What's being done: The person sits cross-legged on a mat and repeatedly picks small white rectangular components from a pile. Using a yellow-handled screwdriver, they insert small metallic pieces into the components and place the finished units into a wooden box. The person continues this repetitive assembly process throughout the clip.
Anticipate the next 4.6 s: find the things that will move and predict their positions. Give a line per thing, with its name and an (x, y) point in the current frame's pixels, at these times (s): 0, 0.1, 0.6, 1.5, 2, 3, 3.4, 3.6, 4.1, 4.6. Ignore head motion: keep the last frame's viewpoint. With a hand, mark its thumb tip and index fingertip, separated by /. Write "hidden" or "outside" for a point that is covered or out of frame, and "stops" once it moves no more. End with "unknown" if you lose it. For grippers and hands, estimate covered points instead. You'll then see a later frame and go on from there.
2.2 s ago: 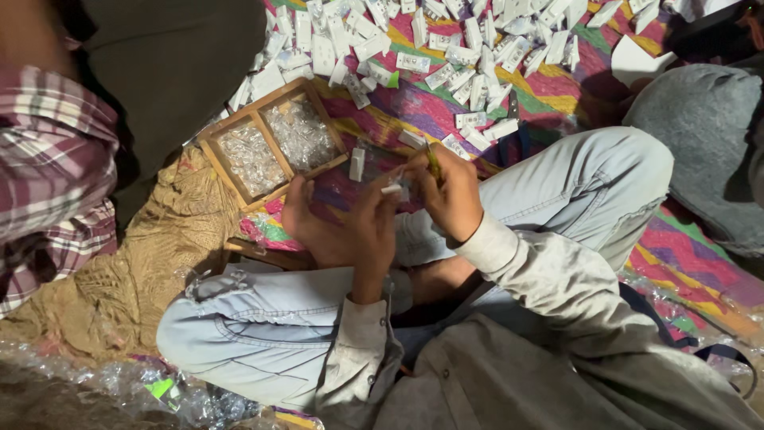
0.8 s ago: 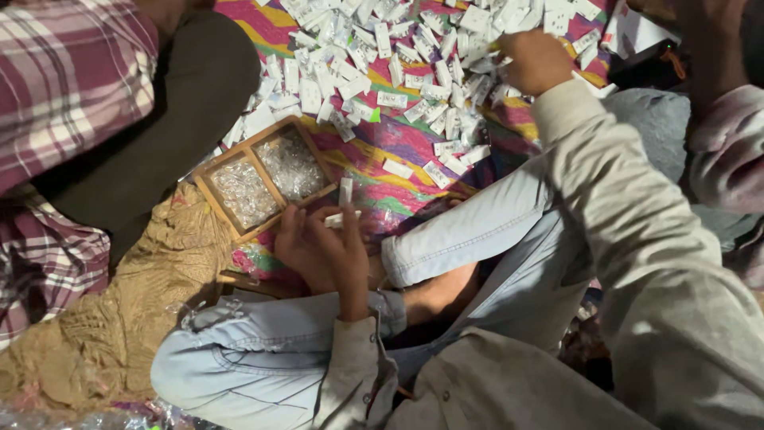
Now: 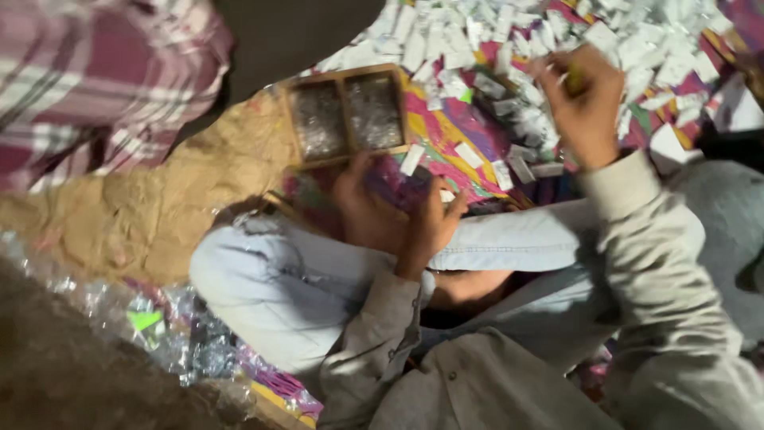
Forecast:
yellow-handled screwdriver: (573, 81) (483, 100) (447, 196) outside (549, 87) (460, 173) (438, 183) (431, 197) (444, 208) (455, 207)
small white rectangular component: hidden hidden hidden hidden hidden (447, 159) (404, 169) (406, 175) (409, 180) (424, 184)
small clear plastic sleeve: (536, 69) (446, 85) hidden hidden hidden hidden hidden hidden hidden hidden
left hand: (462, 196)/(448, 194) (462, 194)/(450, 194) (413, 163)/(448, 159) (385, 167)/(409, 169) (400, 159)/(436, 168) (445, 170)/(448, 158) (375, 162)/(383, 165) (360, 164)/(369, 161) (390, 158)/(398, 178) (401, 170)/(380, 159)
right hand: (537, 72)/(546, 64) (456, 98)/(463, 86) (439, 206)/(437, 184) outside (534, 100)/(543, 87) (460, 169)/(451, 194) (447, 203)/(435, 179) (440, 207)/(427, 181) (437, 205)/(429, 184) (442, 201)/(446, 195)

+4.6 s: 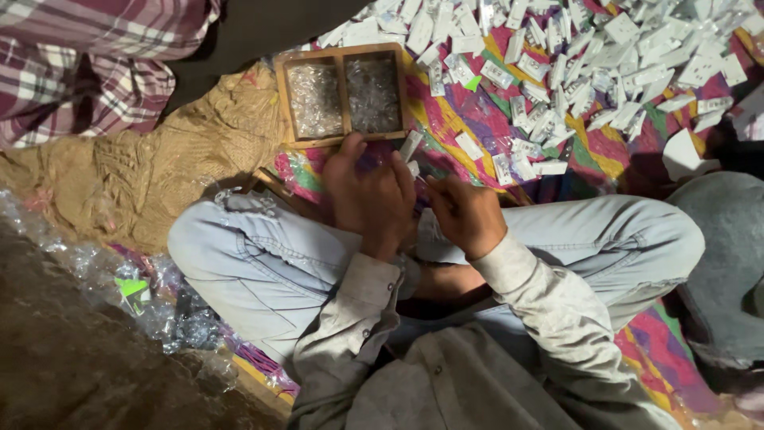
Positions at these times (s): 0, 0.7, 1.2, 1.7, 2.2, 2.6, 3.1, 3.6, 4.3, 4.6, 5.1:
yellow-handled screwdriver: (442, 197) (432, 192) (442, 188) (445, 187) (453, 188) (433, 193) (445, 183) (451, 186) (441, 179) (452, 172) (472, 160)
small white rectangular component: (412, 171) (422, 184) (418, 176) (427, 174) (432, 175) (431, 178) (431, 181) (427, 177) (423, 171) (421, 172) (416, 175)
left hand: (388, 154)/(368, 142) (420, 172)/(420, 172) (389, 159)/(365, 142) (416, 170)/(417, 160) (421, 165)/(391, 145) (421, 163)/(388, 143) (417, 167)/(395, 143) (425, 169)/(420, 174) (414, 162)/(368, 136) (405, 153)/(375, 131) (372, 140)/(420, 150)
right hand: (428, 190)/(433, 185) (427, 198)/(448, 200) (426, 193)/(429, 166) (449, 182)/(443, 173) (439, 185)/(443, 163) (439, 184)/(439, 161) (448, 185)/(436, 169) (457, 191)/(456, 186) (441, 183)/(438, 177) (454, 176)/(446, 167) (463, 164)/(457, 142)

